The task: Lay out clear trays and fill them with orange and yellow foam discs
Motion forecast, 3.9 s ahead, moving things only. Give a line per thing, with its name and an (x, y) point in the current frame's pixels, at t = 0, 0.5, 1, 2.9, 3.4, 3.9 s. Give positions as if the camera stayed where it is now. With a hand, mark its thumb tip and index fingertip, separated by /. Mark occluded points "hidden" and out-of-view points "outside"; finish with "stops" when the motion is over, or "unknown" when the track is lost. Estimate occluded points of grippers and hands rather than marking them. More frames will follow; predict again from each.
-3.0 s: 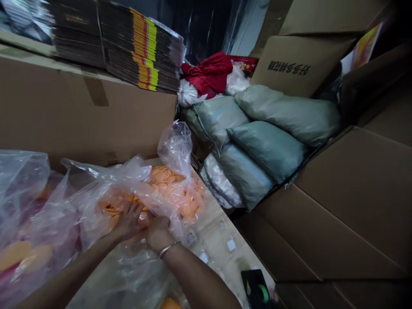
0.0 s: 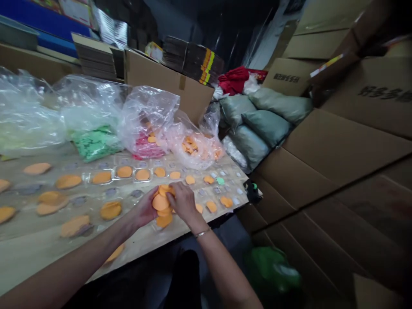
stack of orange foam discs: (162, 201) hidden hidden hidden (206, 184) (204, 184)
orange foam disc: hidden (228, 194) (228, 199) (238, 193) stops
right hand: (168, 194)/(169, 186) (229, 187)/(227, 189) (232, 189)/(229, 190) (238, 165)/(240, 166) (210, 181)/(210, 178) (212, 181)/(212, 181)

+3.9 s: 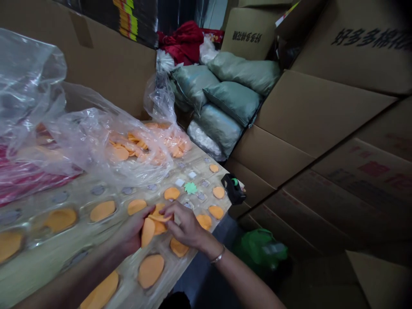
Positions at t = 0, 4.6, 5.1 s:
orange foam disc: hidden (85, 174) (40, 232)
right hand: (168, 215)/(168, 215) (84, 176)/(84, 169) (39, 241)/(50, 235)

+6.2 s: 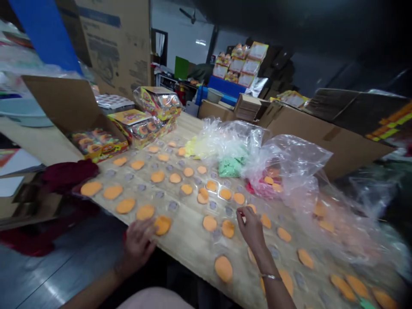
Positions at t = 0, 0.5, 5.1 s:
left hand: (151, 238)/(157, 231) (152, 215)/(152, 207) (181, 146)/(180, 146)
right hand: (239, 213)/(237, 214) (226, 268)/(223, 262) (189, 152)/(186, 146)

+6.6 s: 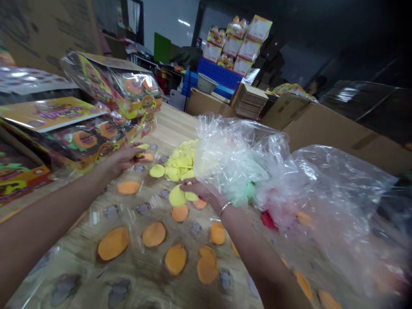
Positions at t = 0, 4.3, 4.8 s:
stack of yellow foam discs: (142, 150) (125, 212) (106, 238)
small bunch of yellow foam discs: hidden (190, 189) (176, 246)
left hand: (147, 151)/(146, 147) (126, 199)/(128, 199) (99, 229)/(104, 224)

